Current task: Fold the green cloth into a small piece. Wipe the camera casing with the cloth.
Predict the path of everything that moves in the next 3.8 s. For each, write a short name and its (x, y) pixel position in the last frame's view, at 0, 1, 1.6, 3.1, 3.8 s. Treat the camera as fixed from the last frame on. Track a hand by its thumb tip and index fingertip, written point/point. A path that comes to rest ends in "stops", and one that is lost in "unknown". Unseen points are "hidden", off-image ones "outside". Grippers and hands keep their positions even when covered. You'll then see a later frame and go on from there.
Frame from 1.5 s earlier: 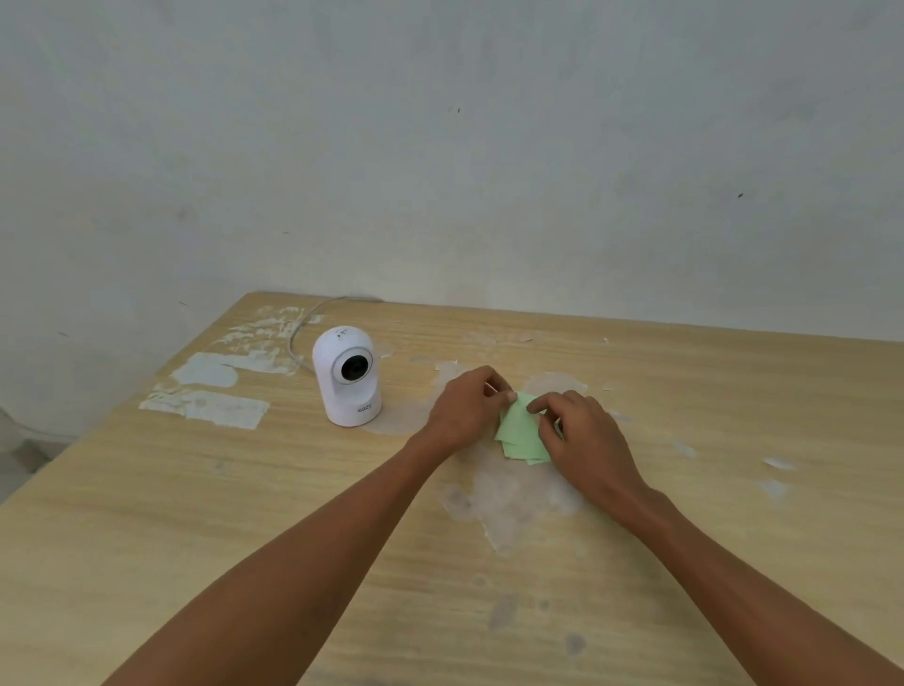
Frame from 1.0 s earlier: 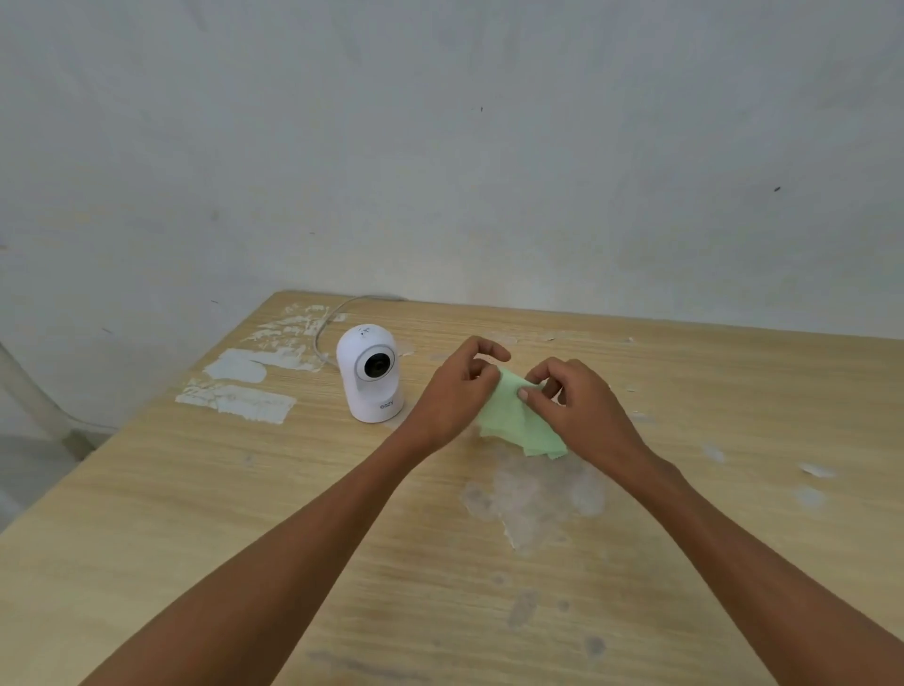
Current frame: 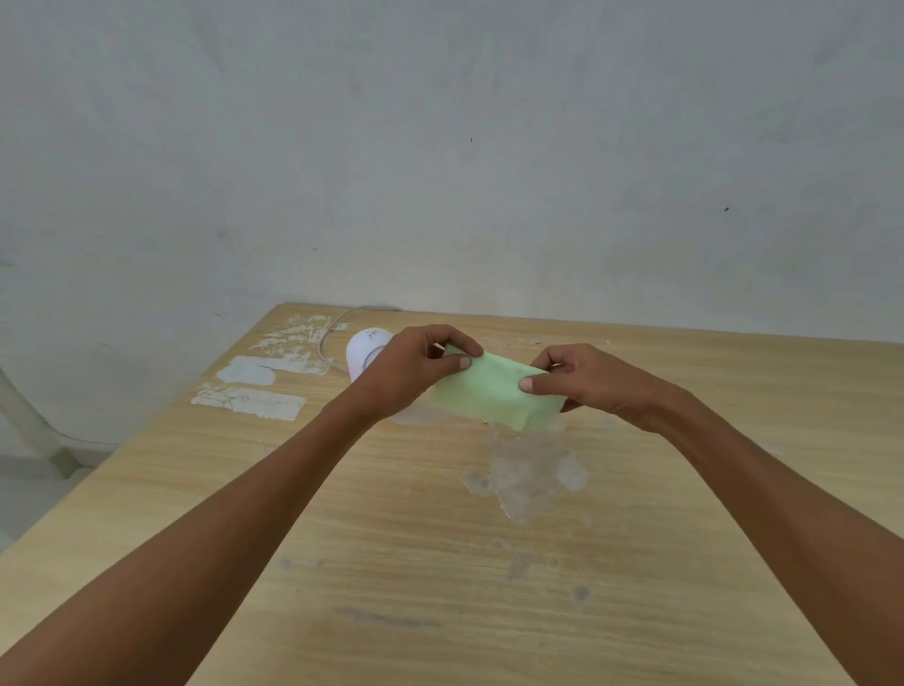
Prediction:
light green cloth: (496, 392) (498, 390) (436, 407) (373, 323) (366, 328)
left hand: (468, 356)/(476, 353) (501, 381)/(490, 382) (425, 372)/(432, 375) (360, 364)/(346, 343) (361, 366)/(333, 342)
right hand: (521, 382)/(527, 387) (525, 377)/(513, 385) (430, 389)/(442, 382) (378, 319)/(367, 320) (366, 328)/(355, 324)

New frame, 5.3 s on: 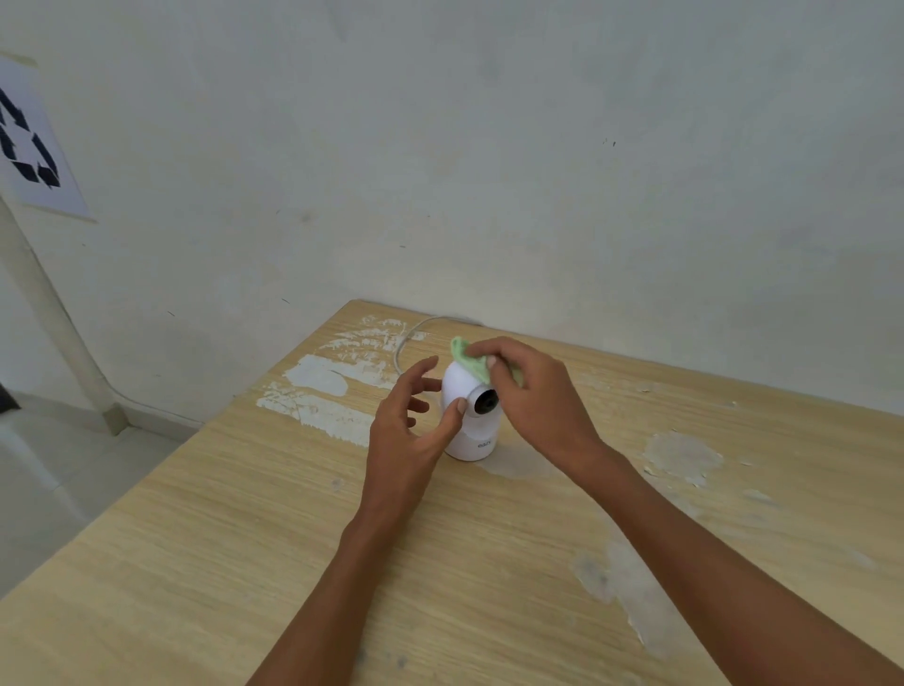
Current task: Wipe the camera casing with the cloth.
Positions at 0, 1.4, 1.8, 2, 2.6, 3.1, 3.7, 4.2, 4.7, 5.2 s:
light green cloth: (473, 362) (455, 368) (441, 409) (453, 440) (447, 409) (479, 450) (512, 469) (529, 464) (536, 487) (530, 468)
left hand: (462, 401)/(440, 358) (442, 380)/(445, 353) (434, 413)/(438, 406) (450, 441)/(442, 435) (435, 412)/(438, 397) (460, 405)/(496, 422) (492, 443)/(499, 430) (491, 451)/(507, 440) (526, 457)/(532, 456) (473, 409)/(486, 407)
right hand: (497, 357)/(471, 349) (505, 390)/(487, 367) (507, 392)/(485, 366) (504, 390)/(485, 366) (518, 389)/(494, 363) (504, 432)/(505, 413) (543, 454)/(541, 442) (567, 453)/(555, 450) (564, 478)/(545, 466) (560, 450)/(551, 447)

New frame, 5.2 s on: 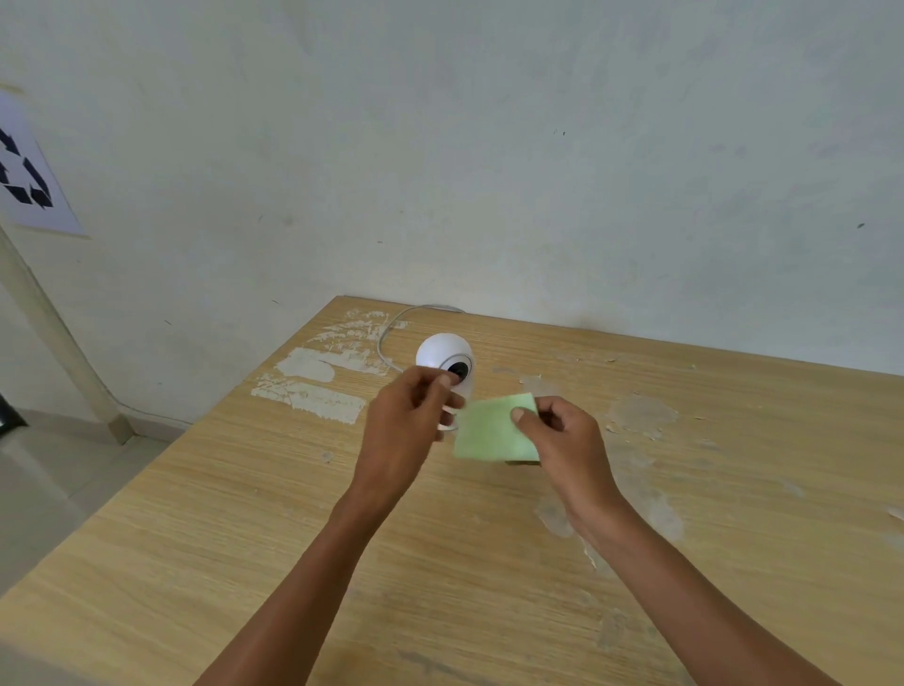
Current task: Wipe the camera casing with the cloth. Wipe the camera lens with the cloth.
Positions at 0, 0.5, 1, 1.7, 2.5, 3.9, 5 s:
light green cloth: (496, 429) (463, 379) (463, 376) (467, 381) (470, 372) (473, 374) (472, 403)
left hand: (440, 378)/(452, 376) (427, 373)/(425, 336) stops
right hand: (521, 411)/(514, 409) (467, 368)/(465, 356) (462, 397)/(452, 374) (464, 379)/(462, 375) (467, 369)/(463, 361) (472, 376)/(468, 374) (468, 402)/(462, 396)

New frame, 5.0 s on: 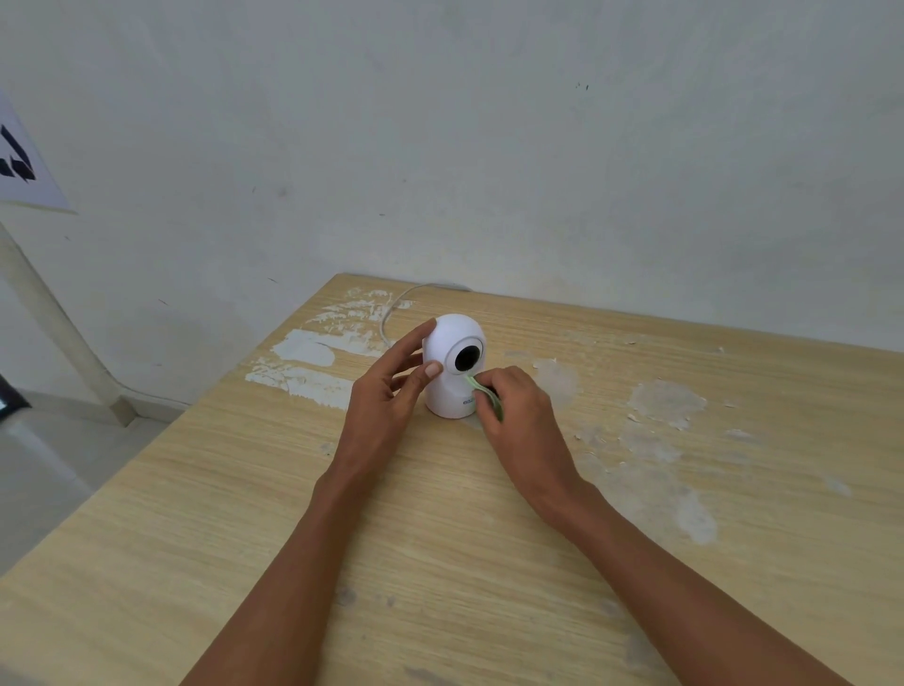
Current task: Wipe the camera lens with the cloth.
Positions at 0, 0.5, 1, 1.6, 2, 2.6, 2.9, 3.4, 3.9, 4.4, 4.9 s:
light green cloth: (483, 390) (471, 395) (481, 388) (485, 395) (487, 397) (471, 413) (455, 407) (394, 408) (421, 388) (422, 372) (421, 369)
left hand: (435, 363)/(431, 320) (432, 363)/(432, 321) (433, 362)/(432, 321) (438, 359)/(434, 319) (449, 353)/(437, 325) (460, 345)/(468, 303) (464, 406)/(460, 373) (386, 400)/(374, 380) (420, 395)/(420, 379) (420, 383)/(422, 366) (408, 371)/(422, 358)
right hand: (480, 389)/(473, 382) (475, 394)/(467, 390) (478, 386)/(471, 379) (483, 394)/(477, 393) (486, 391)/(478, 390) (470, 399)/(466, 397) (466, 386)/(464, 379) (458, 344)/(438, 318) (456, 344)/(437, 319) (454, 345)/(455, 310) (457, 344)/(458, 310)

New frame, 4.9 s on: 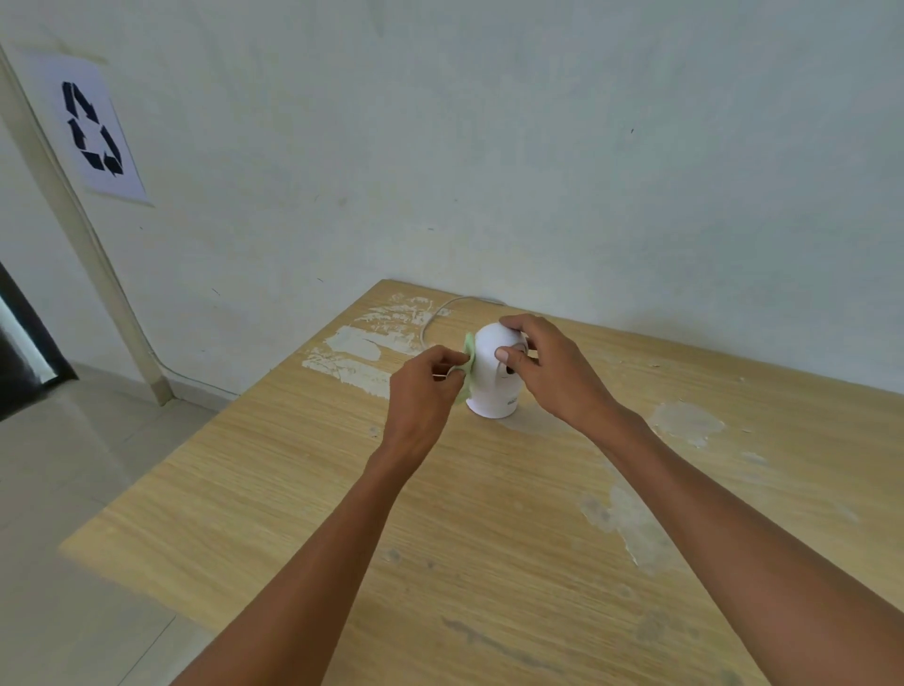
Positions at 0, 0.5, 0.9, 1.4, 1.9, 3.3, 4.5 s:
light green cloth: (466, 368) (524, 359) (554, 373) (547, 384) (533, 348) (527, 357) (638, 437)
left hand: (455, 369)/(467, 358) (495, 337)/(509, 331) (511, 338)/(510, 315) (480, 344)/(505, 338) (500, 351)/(506, 339) (497, 353)/(486, 326) (591, 368)/(601, 351)
right hand: (501, 348)/(503, 319) (539, 345)/(534, 344) (565, 370)/(562, 357) (562, 373)/(552, 370) (537, 358)/(536, 349) (526, 373)/(517, 356) (653, 433)/(655, 431)

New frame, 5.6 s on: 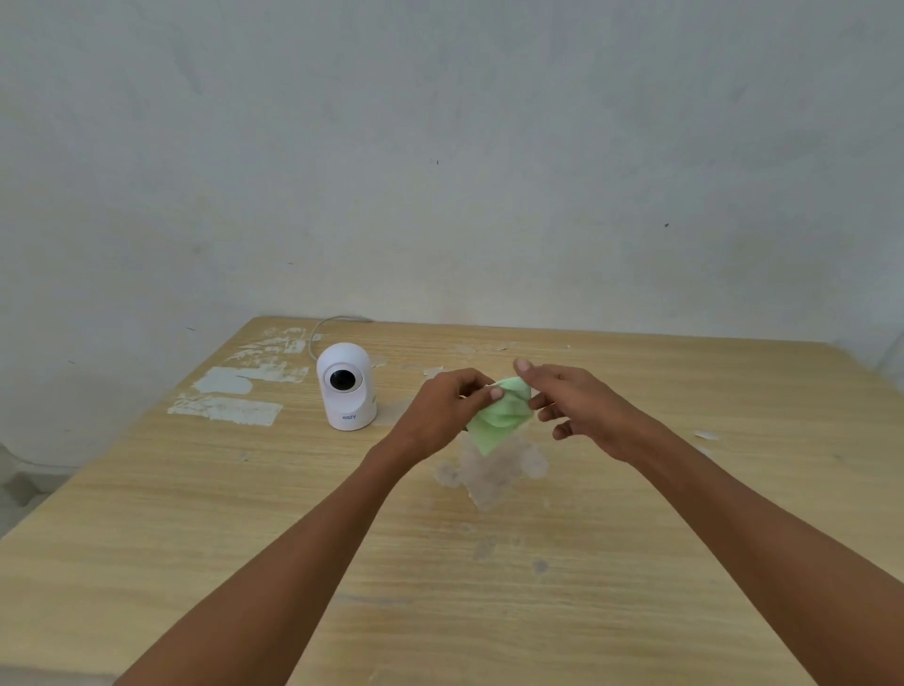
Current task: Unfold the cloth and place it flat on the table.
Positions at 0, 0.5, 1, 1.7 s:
light green cloth: (500, 413) (505, 397) (511, 390) (484, 414)
left hand: (498, 387)/(498, 395) (490, 388)/(492, 385) (486, 362)/(493, 377) (468, 403)/(452, 388)
right hand: (520, 363)/(514, 390) (524, 360)/(516, 372) (532, 348)/(519, 356) (507, 400)/(511, 398)

